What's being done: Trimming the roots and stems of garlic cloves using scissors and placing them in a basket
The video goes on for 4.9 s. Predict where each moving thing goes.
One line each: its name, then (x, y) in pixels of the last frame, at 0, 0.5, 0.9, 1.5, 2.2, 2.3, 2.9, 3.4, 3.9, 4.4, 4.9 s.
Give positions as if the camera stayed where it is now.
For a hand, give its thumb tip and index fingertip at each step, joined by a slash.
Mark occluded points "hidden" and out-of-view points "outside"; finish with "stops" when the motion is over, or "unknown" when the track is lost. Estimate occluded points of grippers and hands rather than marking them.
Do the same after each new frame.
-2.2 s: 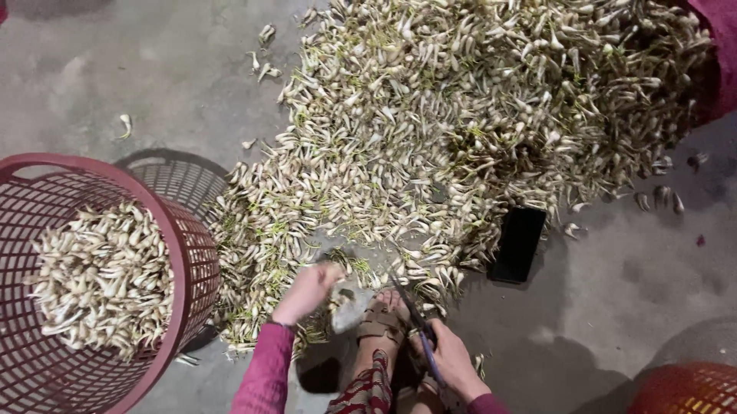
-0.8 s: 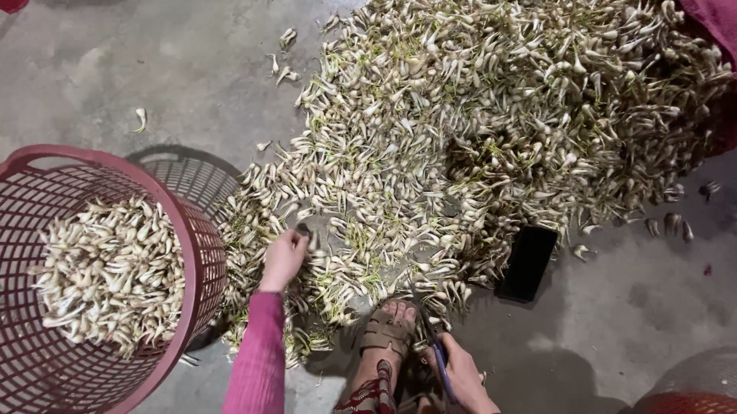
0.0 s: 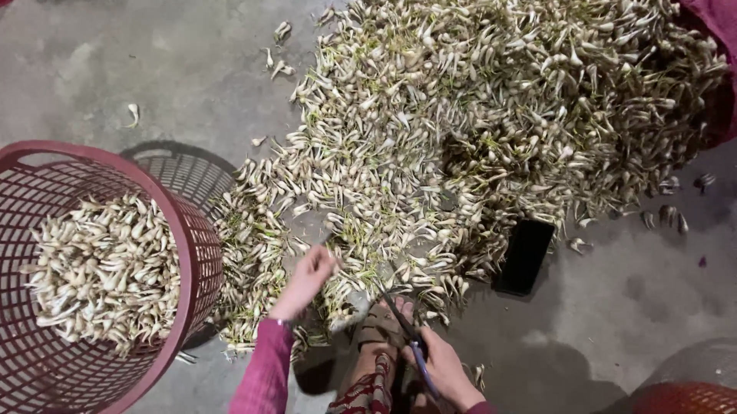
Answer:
scissors with purple handles: (410, 334) (402, 335) (412, 331) (421, 330) (419, 328) (419, 328) (423, 325) (425, 327) (424, 326) (407, 326) (413, 300)
white garlic clove: (332, 255) (365, 301) hidden hidden hidden hidden hidden hidden hidden hidden hidden
white garlic clove: hidden hidden hidden hidden (307, 266) (306, 266) (348, 261) hidden hidden hidden hidden
white garlic clove: hidden hidden hidden hidden hidden hidden hidden hidden (340, 238) (357, 276) (387, 304)
left hand: (334, 262)/(335, 262) (364, 314)/(369, 317) (200, 277)/(209, 282) (326, 276)/(335, 254) (307, 276)/(311, 270) (307, 274)/(309, 271) (344, 265)/(349, 255) (316, 209)/(324, 193) (335, 244)/(343, 237) (351, 279)/(361, 275) (378, 310)/(378, 305)
right hand: (407, 353)/(414, 340) (398, 356)/(410, 344) (405, 349)/(421, 351) (416, 348)/(430, 349) (412, 345)/(427, 351) (413, 345)/(428, 351) (418, 344)/(432, 347) (420, 345)/(432, 349) (418, 345)/(430, 347) (402, 345)/(412, 334) (387, 326)/(400, 315)

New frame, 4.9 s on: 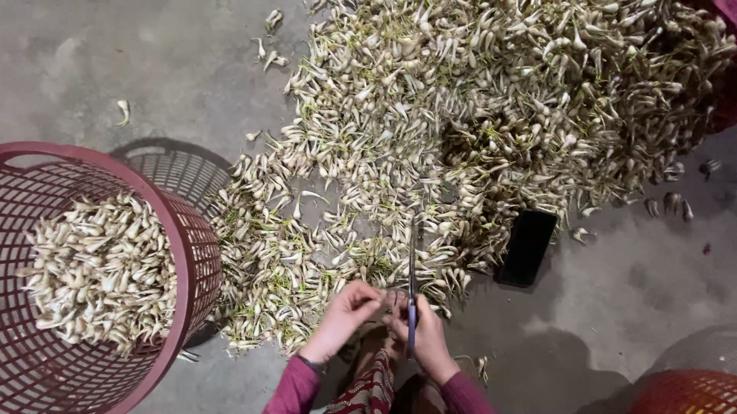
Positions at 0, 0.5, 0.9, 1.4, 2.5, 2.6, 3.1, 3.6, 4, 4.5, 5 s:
scissors with purple handles: (412, 293) (413, 288) (413, 288) (396, 296) (399, 294) (394, 295) (393, 299) (408, 302) (424, 322) stops
white garlic clove: (297, 210) (297, 210) (297, 210) (320, 223) hidden hidden hidden hidden hidden hidden hidden
white garlic clove: hidden hidden hidden hidden (333, 224) (338, 241) (348, 263) hidden hidden hidden hidden
white garlic clove: hidden hidden hidden hidden hidden hidden hidden hidden (303, 241) (290, 251) (276, 256)
left hand: (377, 305)/(376, 300) (390, 309)/(389, 299) (321, 232)/(327, 248) (323, 227)/(323, 226) (335, 228)/(335, 231) (337, 243)/(341, 241) (337, 270)/(348, 257) (283, 246)/(266, 216) (308, 254)/(303, 232) (288, 257)/(289, 235) (276, 266)/(279, 246)
right hand: (386, 320)/(399, 309) (395, 313)/(399, 303) (399, 306)/(407, 303) (389, 314)/(405, 319) (389, 306)/(399, 309) (384, 308)/(390, 300) (383, 312)/(388, 305) (403, 319)/(416, 325) (420, 343)/(428, 344) stops

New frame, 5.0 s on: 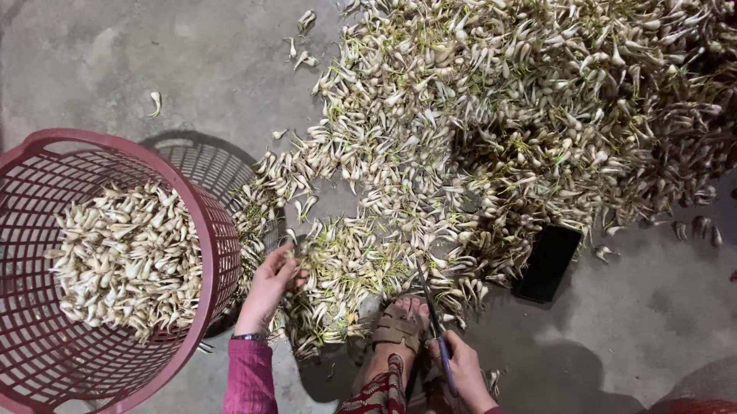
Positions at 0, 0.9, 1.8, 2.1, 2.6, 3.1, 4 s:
scissors with purple handles: (436, 328) (436, 329) (409, 321) (412, 321) (433, 321) (417, 336) (397, 327)
white garlic clove: (295, 255) (301, 259) (363, 281) (359, 279) hidden hidden hidden
white garlic clove: hidden hidden hidden hidden hidden (339, 279) (359, 287)
left hand: (294, 265)/(298, 245) (302, 268)/(305, 260) (365, 289)/(371, 282) (349, 289)/(360, 275) (314, 295)/(314, 289) (336, 287)/(336, 270) (357, 297)/(357, 281)
right hand: (430, 345)/(438, 352) (431, 345)/(438, 351) (405, 340)/(418, 327) (403, 339)/(415, 328) (428, 341)/(441, 347) (410, 350)/(415, 347) (392, 344)/(405, 342)

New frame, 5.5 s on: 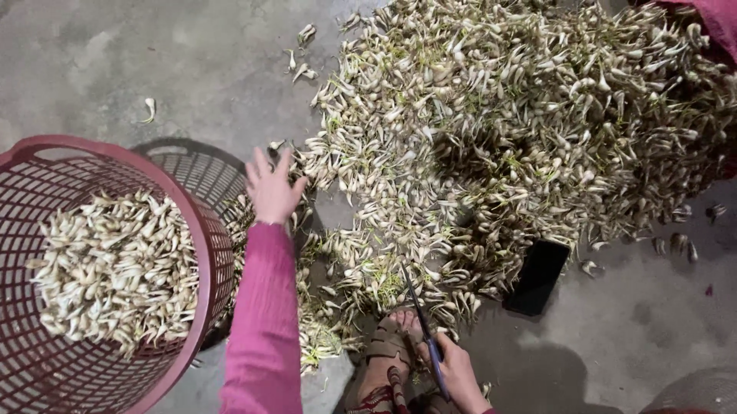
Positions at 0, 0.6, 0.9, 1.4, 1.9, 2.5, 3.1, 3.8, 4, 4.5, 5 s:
scissors with purple handles: (425, 330) (420, 327) (421, 322) (410, 310) (390, 307) (414, 303) (412, 302) (397, 299) (398, 300) (410, 306) (403, 310)
white garlic clove: hidden hidden hidden (333, 203) (350, 267) hidden hidden hidden hidden hidden hidden
left hand: (307, 180)/(289, 145) (362, 257)/(360, 229) (330, 168)/(333, 173) (330, 208)/(330, 197) (341, 271)/(353, 258) (361, 204)/(361, 200) (364, 218)/(369, 214) (365, 256)/(364, 252) (366, 260)/(365, 255) (353, 229)/(351, 226) (346, 238)/(346, 222)
right hand: (422, 349)/(428, 354) (419, 349)/(428, 353) (419, 341)/(430, 349) (403, 326)/(405, 329) (383, 319)/(392, 321) (407, 313)/(413, 324) (403, 315)/(407, 325) (388, 309)/(399, 316) (389, 311)/(400, 321) (401, 317)/(404, 324) (396, 320)/(395, 322)

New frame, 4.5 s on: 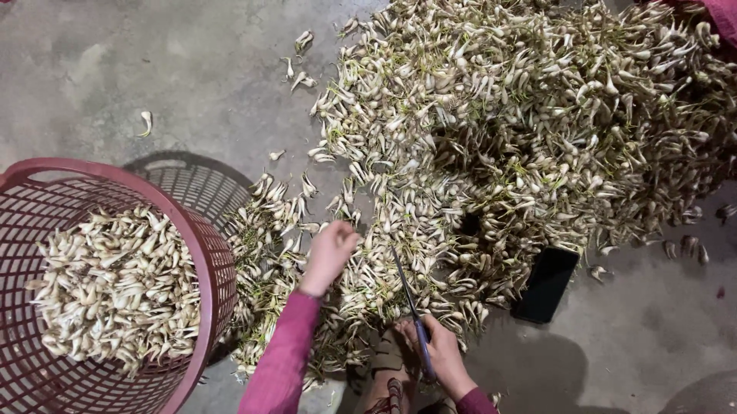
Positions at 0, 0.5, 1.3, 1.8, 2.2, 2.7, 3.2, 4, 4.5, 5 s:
scissors with purple handles: (415, 315) (407, 319) (401, 322) (407, 320) (401, 321) (390, 318) (392, 316) (411, 312) (402, 320) (402, 322)
white garlic clove: hidden (337, 245) (361, 294) hidden hidden hidden hidden hidden hidden hidden
white garlic clove: hidden hidden hidden hidden hidden hidden hidden (360, 242) (358, 279) (361, 290)
left hand: (354, 238)/(352, 234) (347, 248)/(347, 230) (354, 280)/(357, 275) (304, 266)/(301, 252) (323, 256)/(321, 255) (347, 282)/(347, 274) (355, 287)/(360, 279) (365, 245)/(358, 244) (355, 267)/(362, 266) (363, 296)/(365, 287)
right hand: (405, 327)/(408, 333) (400, 330)/(399, 331) (394, 333)/(393, 333) (401, 335)/(409, 347) (396, 338)/(395, 332) (388, 339)/(401, 336) (387, 333)/(403, 333) (405, 324)/(420, 334) (397, 334)/(403, 337) (395, 338)/(402, 337)

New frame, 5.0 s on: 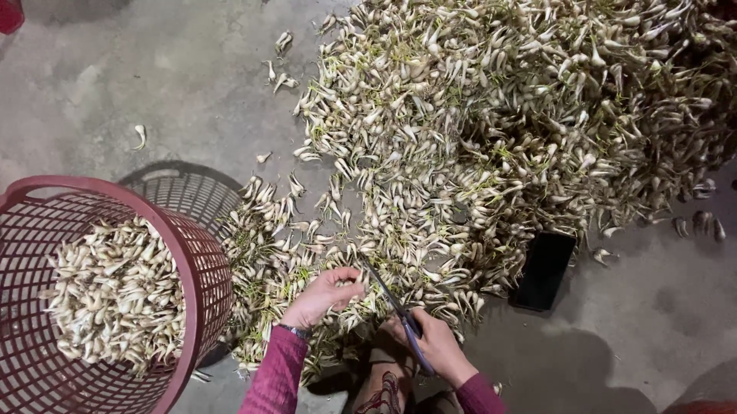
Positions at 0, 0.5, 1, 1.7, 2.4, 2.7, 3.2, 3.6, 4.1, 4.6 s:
white garlic clove: hidden hidden hidden hidden (332, 266) (342, 279) hidden hidden hidden hidden
white garlic clove: hidden hidden hidden hidden hidden hidden (294, 204) (301, 217) (309, 245) (351, 280)
left hand: (359, 289)/(363, 280) (354, 293)/(363, 286) (207, 289)/(209, 263) (291, 221)/(292, 218) (329, 271)/(338, 258) (342, 294)/(354, 290) (304, 205)/(292, 204) (297, 223)/(297, 225) (306, 251)/(315, 244) (339, 276)/(350, 275)
right hand: (393, 329)/(402, 329) (395, 332)/(407, 328) (402, 329)/(417, 331) (405, 323)/(423, 331) (392, 333)/(398, 320) (387, 337)/(403, 322) (394, 326)/(405, 326) stops

